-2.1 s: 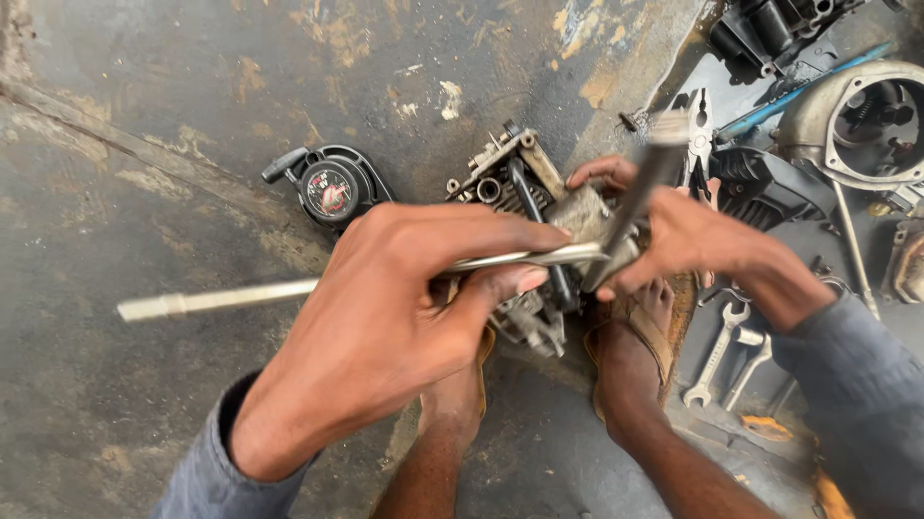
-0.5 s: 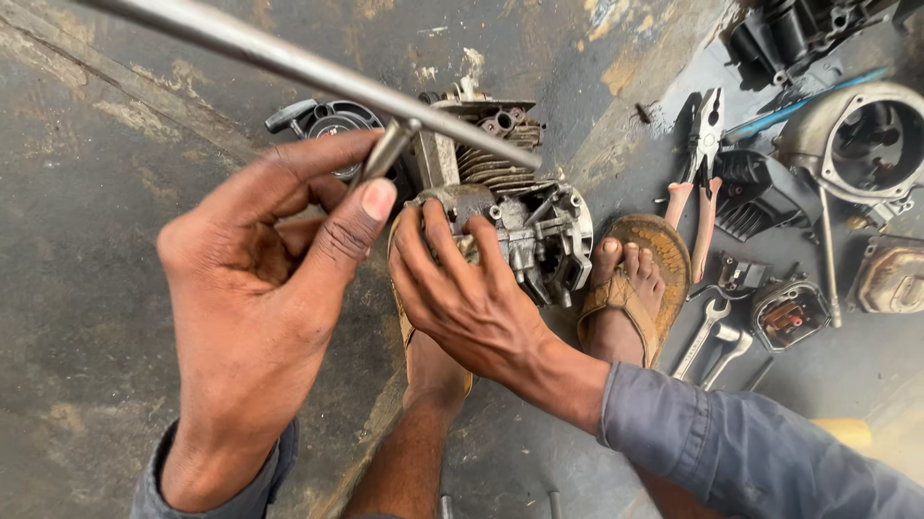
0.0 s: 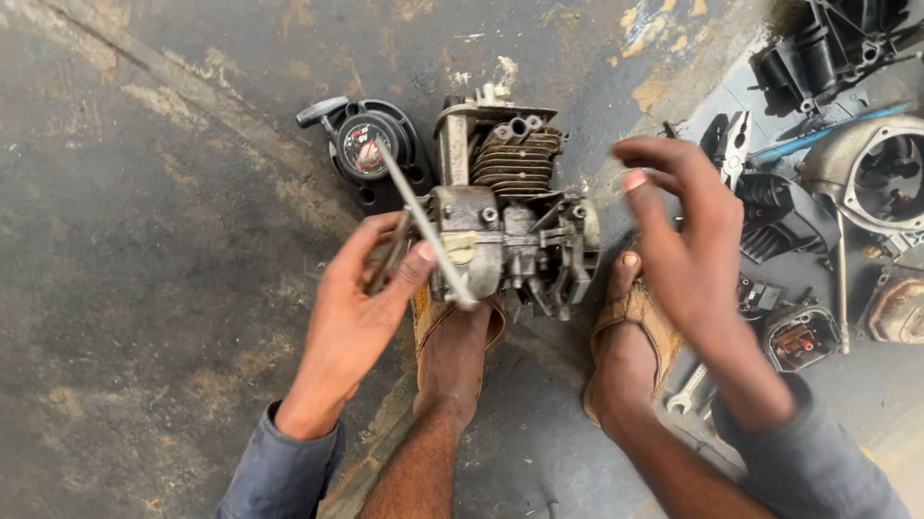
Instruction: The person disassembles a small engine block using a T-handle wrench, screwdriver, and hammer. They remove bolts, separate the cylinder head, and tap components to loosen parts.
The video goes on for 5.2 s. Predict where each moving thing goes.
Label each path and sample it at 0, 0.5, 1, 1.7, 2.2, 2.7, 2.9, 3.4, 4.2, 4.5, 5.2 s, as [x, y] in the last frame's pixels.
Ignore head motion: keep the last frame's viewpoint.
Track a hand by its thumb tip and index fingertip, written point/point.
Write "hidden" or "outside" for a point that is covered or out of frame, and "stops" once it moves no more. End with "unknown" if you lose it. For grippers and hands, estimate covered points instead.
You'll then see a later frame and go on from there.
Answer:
T-handle socket wrench: [397, 248] [426, 234] [454, 252] [447, 259] [437, 256] [443, 254] [444, 250] [428, 236] [436, 237] [436, 229] [431, 227]
small engine block: [505, 209] [516, 205] [567, 212] [575, 211] [540, 208] [567, 209] [565, 213] [556, 206] [571, 215] [567, 213] [563, 210]
left hand: [438, 252]/[425, 219] [495, 270]/[438, 198] [574, 306]/[539, 209] [573, 301]/[544, 211] [565, 286]/[536, 196] [560, 285]/[534, 194] [562, 280]/[533, 187] [534, 266]/[512, 173] [553, 274]/[537, 178] [551, 264]/[535, 169] [544, 259]/[525, 163]
right hand: [633, 183]/[622, 146] [592, 299]/[573, 178] [576, 320]/[620, 228] [592, 308]/[646, 250] [638, 275]/[652, 211] [601, 296]/[610, 205] [591, 316]/[626, 241] [632, 237]/[597, 240] [604, 307]/[598, 258] [624, 294]/[607, 261] [619, 299]/[604, 255]

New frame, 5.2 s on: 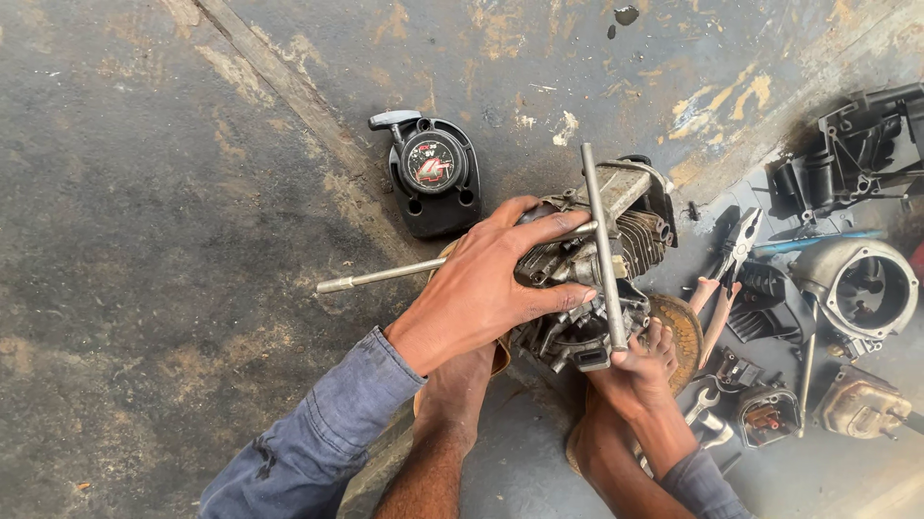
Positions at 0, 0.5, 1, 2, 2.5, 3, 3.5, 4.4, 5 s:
T-handle socket wrench: [484, 254] [485, 255] [485, 264] [481, 285] [455, 279] [444, 302] [447, 319] [440, 334] [459, 348]
small engine block: [589, 262] [591, 265] [602, 266] [579, 235] [585, 239] [581, 240] [579, 239] [519, 241] [551, 249]
pink-handled pliers: [731, 267] [731, 267] [731, 267] [731, 267] [731, 267] [731, 267] [731, 267] [731, 267] [755, 251]
left hand: [589, 306]/[581, 216] [591, 310]/[585, 219] [594, 322]/[594, 235] [566, 303]/[584, 251] [576, 274]/[559, 261] [555, 255]/[546, 252] [559, 255]/[532, 250] [563, 354]/[489, 253] [581, 348]/[515, 261]
right hand: [616, 353]/[602, 309] [650, 325]/[606, 311] [627, 353]/[612, 309] [605, 350]/[589, 301] [621, 330]/[606, 292] [618, 331]/[598, 291] [614, 344]/[598, 302] [662, 306]/[717, 309] [739, 316]/[801, 265]

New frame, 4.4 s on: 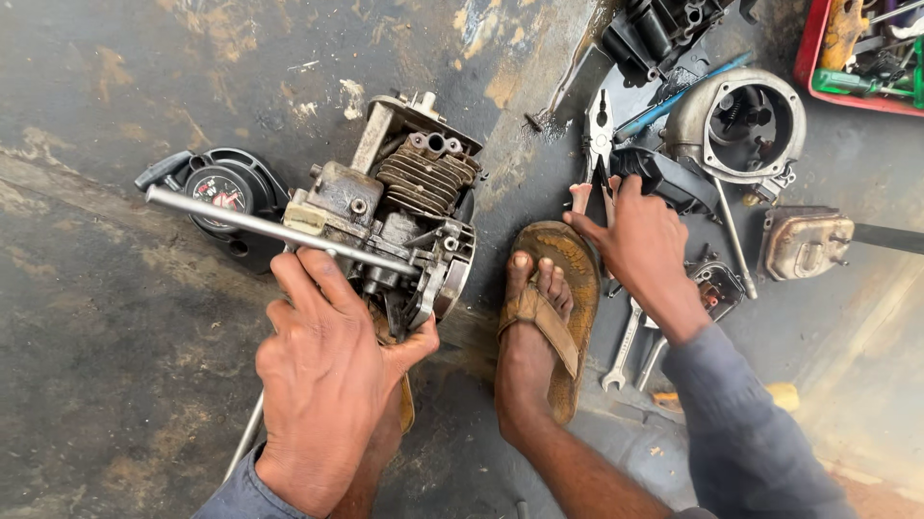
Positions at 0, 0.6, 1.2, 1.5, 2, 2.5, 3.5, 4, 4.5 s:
T-handle socket wrench: [271, 368] [257, 377] [270, 364] [289, 349] [301, 357] [306, 346] [92, 403] [131, 460] [229, 448]
small engine block: [393, 216] [420, 208] [424, 212] [439, 200] [458, 201] [456, 195] [415, 214] [415, 222] [415, 222]
pink-handled pliers: [599, 161] [599, 129] [257, 156] [145, 49] [101, 84] [373, 75] [650, 66] [423, 36] [426, 46]
finned flywheel: [456, 274] hidden hidden hidden hidden hidden [461, 332] [461, 332] [488, 331]
left hand: [437, 325]/[296, 261] [455, 310]/[332, 257] [462, 320]/[347, 254] [470, 311]/[358, 238] [466, 314]/[359, 251] [416, 279]/[380, 246] [327, 270]/[317, 264] [177, 380]/[185, 403] [245, 378]/[245, 396]
right hand: [569, 218]/[627, 197] [604, 209]/[646, 125] [408, 162]/[253, 42] [261, 127]/[144, 30] [232, 115]/[108, 59] outside [731, 162]/[748, 70] [535, 107]/[499, 19] [522, 377]/[501, 311]

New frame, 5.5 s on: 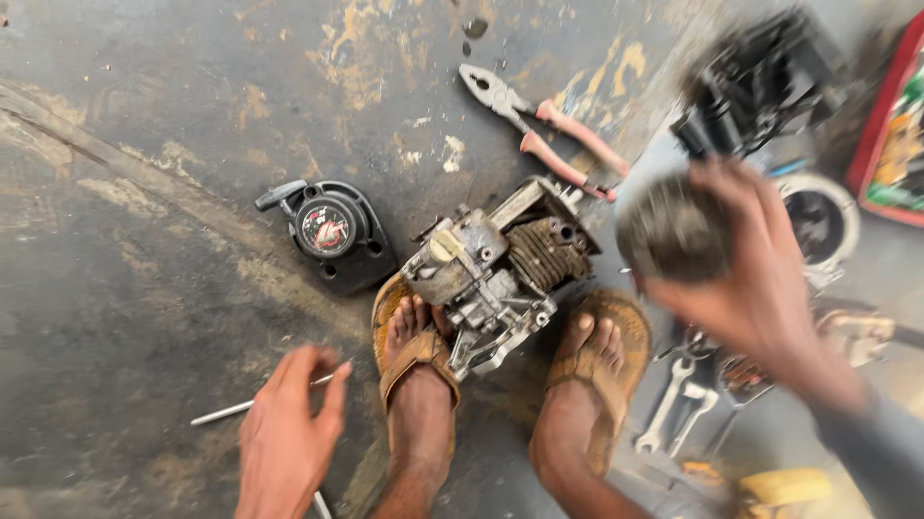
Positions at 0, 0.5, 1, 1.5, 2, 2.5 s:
small engine block: [498, 271] [498, 271] [499, 276] [486, 277] [485, 275] [477, 273]
finned flywheel: [676, 231] [618, 99] [619, 90] stops
left hand: [338, 375]/[320, 372] [480, 397]/[448, 278] [480, 383]/[446, 265] [470, 384]/[438, 268] [466, 383]/[435, 274] [457, 373]/[429, 273]
right hand: [633, 276]/[698, 159] [597, 140]/[646, 72] [522, 349]/[520, 338] [507, 345]/[516, 329] [517, 352]/[516, 328] [515, 348]/[527, 334]

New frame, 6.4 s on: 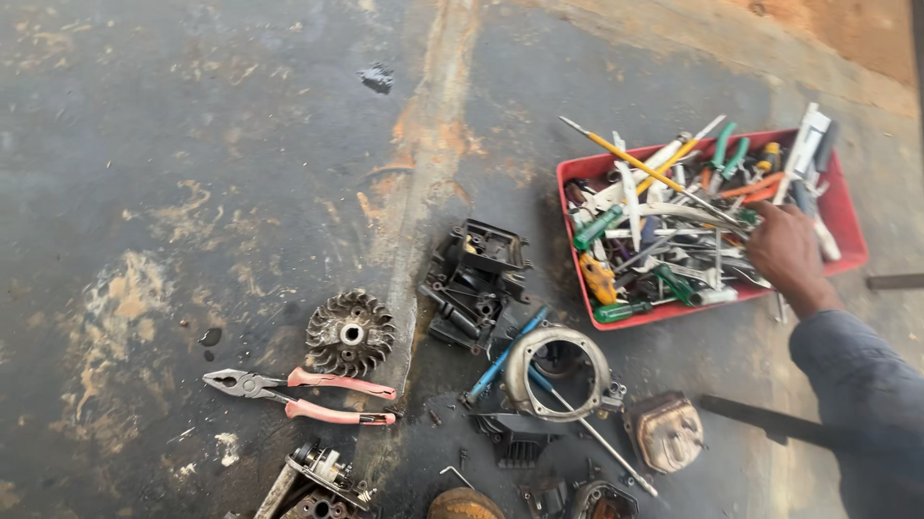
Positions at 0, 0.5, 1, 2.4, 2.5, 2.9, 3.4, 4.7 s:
small engine block: [315, 493] [315, 493] [315, 493] outside outside stops
green-handled screwdriver: [751, 218] [781, 223] [817, 230] outside outside outside outside outside
right hand: [748, 201]/[736, 178] [745, 206]/[730, 197] [807, 221]/[816, 218] outside outside outside outside outside

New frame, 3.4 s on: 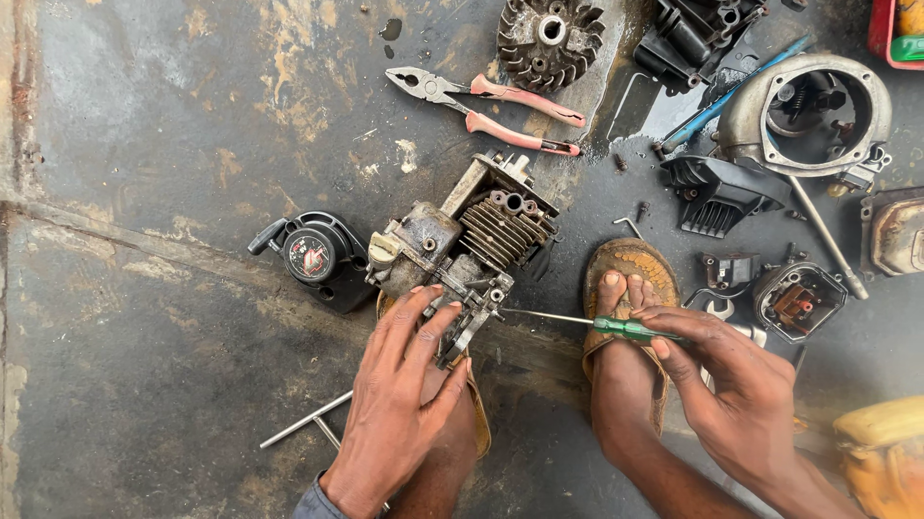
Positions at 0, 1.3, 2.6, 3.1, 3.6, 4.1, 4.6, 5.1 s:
pink-handled pliers: [465, 99] [465, 99] [465, 99] [465, 99] [465, 99] [495, 117] [838, 376] [810, 394]
green-handled screwdriver: [609, 326] [614, 331] [614, 331] [619, 343] [613, 346] [616, 345] [614, 345] [606, 344]
left hand: [467, 368]/[452, 307] [468, 367]/[452, 301] [467, 368]/[452, 301] [556, 353]/[601, 319] [554, 358]/[575, 338] [559, 349]/[570, 340] [553, 354]/[570, 336] [537, 365]/[564, 337]
right hand: [657, 347]/[653, 322] [666, 354]/[660, 330] [669, 357]/[661, 333] [665, 375]/[659, 351] [583, 199]/[579, 145] [522, 158]/[529, 92] [729, 386]/[765, 378] [718, 381]/[731, 358]

